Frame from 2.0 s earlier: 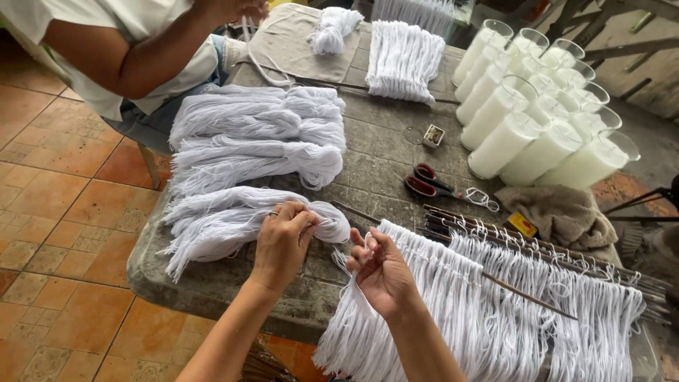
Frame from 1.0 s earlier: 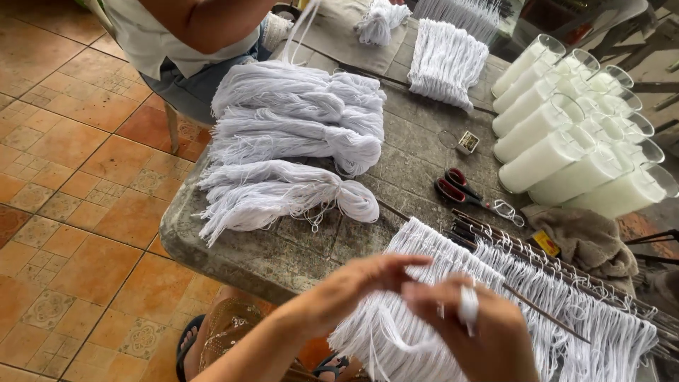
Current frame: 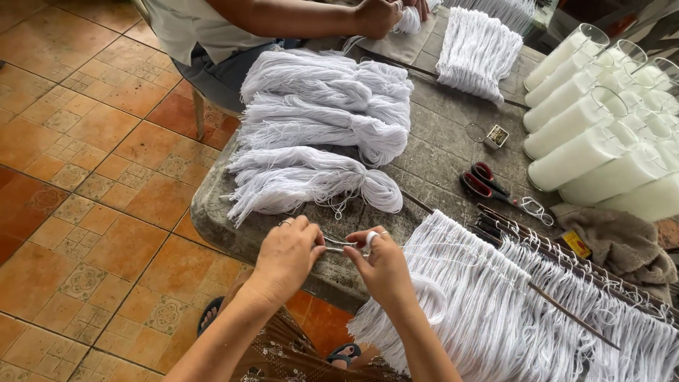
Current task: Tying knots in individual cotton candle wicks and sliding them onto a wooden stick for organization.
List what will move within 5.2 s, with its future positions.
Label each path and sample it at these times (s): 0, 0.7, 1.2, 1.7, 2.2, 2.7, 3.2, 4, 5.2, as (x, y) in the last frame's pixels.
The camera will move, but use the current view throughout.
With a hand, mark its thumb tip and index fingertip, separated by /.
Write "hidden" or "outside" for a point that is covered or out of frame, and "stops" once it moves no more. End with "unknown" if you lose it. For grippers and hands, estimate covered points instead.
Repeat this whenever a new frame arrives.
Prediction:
small bunch of white cotton wicks: (408, 278) (407, 283) (528, 313) (451, 261) (466, 293) (475, 299) (484, 289) (483, 287) (446, 288)
left hand: (321, 254)/(316, 247) (327, 242)/(316, 241) (351, 243)/(362, 257) (403, 277)/(397, 276) (407, 312)/(408, 314) (446, 295)/(461, 277) (464, 309)/(450, 297) (445, 278)/(436, 278) (410, 261)/(405, 256)
right hand: (343, 251)/(348, 243) (331, 254)/(336, 237) (537, 256)/(546, 253) (408, 274)/(408, 259) (407, 297)/(404, 291) (451, 296)/(451, 292) (450, 281)/(455, 279) (449, 288)/(464, 282) (428, 288)/(422, 282)

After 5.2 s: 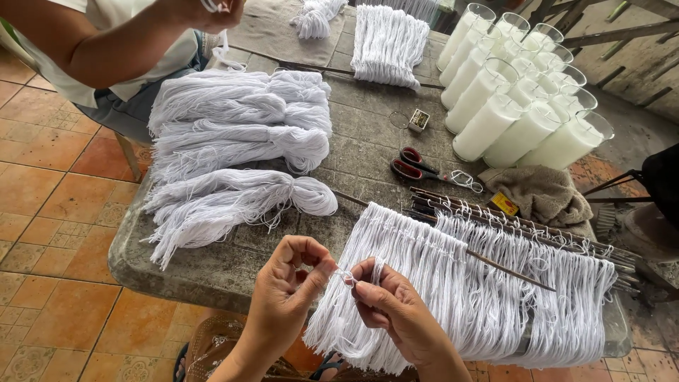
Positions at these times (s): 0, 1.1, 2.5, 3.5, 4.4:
small bunch of white cotton wicks: (375, 281) (397, 293) (392, 288) (395, 288) (404, 285)
left hand: (331, 265)/(326, 260) (335, 292)/(331, 285) (366, 279)/(370, 285) (373, 280)/(373, 283) (375, 297)/(379, 247)
right hand: (356, 286)/(352, 281) (367, 274)/(367, 263) (371, 293)/(372, 276) (379, 284)/(377, 280) (388, 281)/(383, 279)

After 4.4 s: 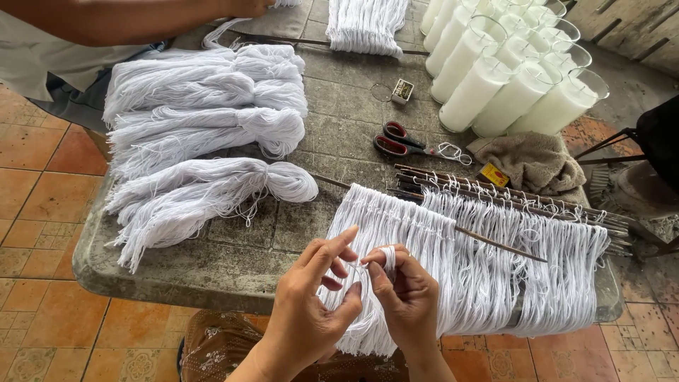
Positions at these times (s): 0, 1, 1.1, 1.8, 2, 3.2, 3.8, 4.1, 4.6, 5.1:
small bunch of white cotton wicks: (387, 271) (365, 270) (365, 270) (386, 257) (387, 255) (308, 168) (304, 166) (308, 164) (303, 176) (378, 250)
left hand: (356, 286)/(356, 234) (348, 277)/(340, 286) (347, 278)/(341, 285) (351, 286)/(354, 299) (325, 286)/(322, 295) (262, 188)/(265, 177) (271, 196)/(273, 180) (272, 192)/(275, 183) (271, 191)/(275, 185) (305, 208)/(322, 192)
right hand: (370, 268)/(365, 266) (376, 273)/(372, 283) (373, 276)/(370, 283) (414, 225)/(372, 209) (421, 221)/(380, 203) (291, 182)/(293, 175) (281, 179)/(289, 174) (284, 175)/(287, 173) (283, 187)/(292, 185) (342, 287)/(376, 292)

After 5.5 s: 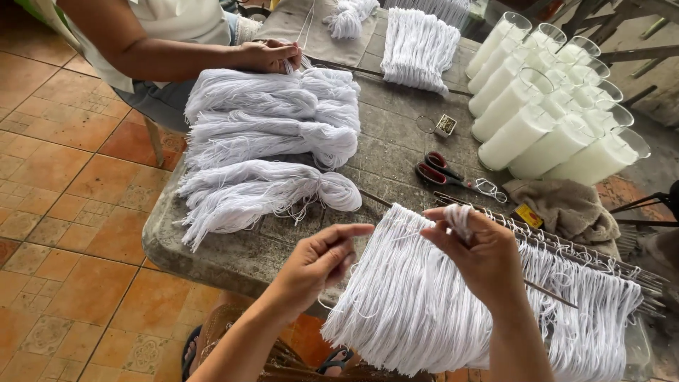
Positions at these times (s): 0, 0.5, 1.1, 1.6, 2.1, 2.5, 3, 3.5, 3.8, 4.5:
small bunch of white cotton wicks: (458, 225) (468, 264) (403, 246) (369, 258) (372, 254) (360, 229) (467, 271) (398, 236) (396, 264) (420, 269)
left hand: (349, 248)/(368, 230) (365, 277)/(353, 301) (297, 254)/(294, 249) (294, 246)/(286, 244) (288, 258)/(278, 254) (332, 236)/(345, 198) (334, 231)/(332, 228) (357, 261)/(354, 264) (375, 276)/(383, 265) (420, 303)/(411, 295)
right hand: (429, 235)/(432, 220) (482, 222)/(475, 216) (408, 220)/(389, 222) (309, 265)/(315, 251) (308, 259)/(314, 250) (339, 233)/(348, 237) (464, 224)/(470, 211) (371, 244)/(373, 244) (376, 276)/(368, 266) (406, 260)/(410, 254)

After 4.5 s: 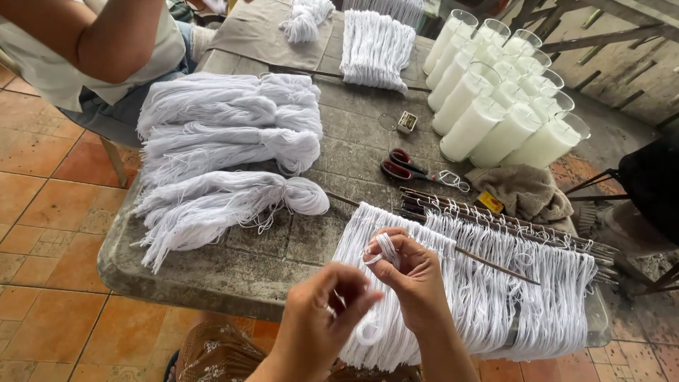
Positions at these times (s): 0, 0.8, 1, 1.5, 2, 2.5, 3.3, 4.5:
small bunch of white cotton wicks: (384, 271) (371, 280) (371, 280) (367, 292) (380, 284) (380, 287) (365, 289) (469, 374)
left hand: (384, 305)/(375, 298) (362, 272)/(361, 254) (364, 268)/(364, 261) (336, 255)/(329, 252) (340, 277)/(343, 270) (329, 266)/(325, 253) (353, 256)/(354, 252) (363, 219)/(367, 209)
right hand: (370, 264)/(373, 257) (372, 264)/(363, 265) (369, 262)/(364, 268) (365, 260)/(357, 269) (389, 242)/(369, 248) (358, 287)/(357, 288) (367, 272)/(359, 271) (504, 371)/(501, 379)

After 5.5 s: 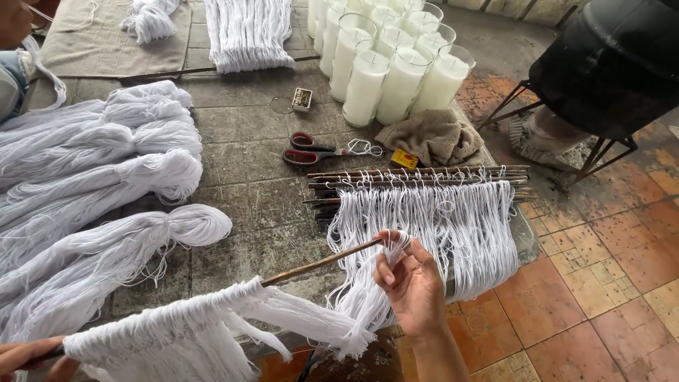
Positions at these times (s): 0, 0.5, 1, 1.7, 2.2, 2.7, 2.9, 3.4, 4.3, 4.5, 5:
small bunch of white cotton wicks: (377, 281) (376, 290) (373, 301) (358, 332) hidden hidden hidden hidden hidden hidden hidden
wooden stick hung with white wicks: (217, 299) (223, 305) (268, 292) (343, 335) (339, 270) (302, 188) (295, 175) (253, 145) hidden hidden hidden
small yellow matchbox: (404, 159) (404, 159) (404, 159) (404, 159) (404, 159) (402, 155) (398, 152) (342, 114) hidden hidden hidden
small loop of white string: (363, 147) (363, 147) (363, 147) (363, 147) (363, 147) (363, 147) (363, 147) (353, 147) outside outside hidden
left hand: (64, 368)/(69, 339) (75, 361)/(80, 335) (150, 332)/(143, 310) (217, 306)/(204, 302) (216, 267)/(210, 254) (249, 223)/(252, 212) (247, 221)/(248, 212) (248, 220)/(246, 213) outside outside outside
right hand: (415, 245)/(388, 238) (412, 247)/(377, 247) (402, 254)/(347, 275) (348, 344)/(350, 351) (294, 357)/(294, 330) (391, 173)/(399, 165) (386, 158)/(406, 144) (354, 142)/(366, 144) outside outside (100, 210)/(105, 210)

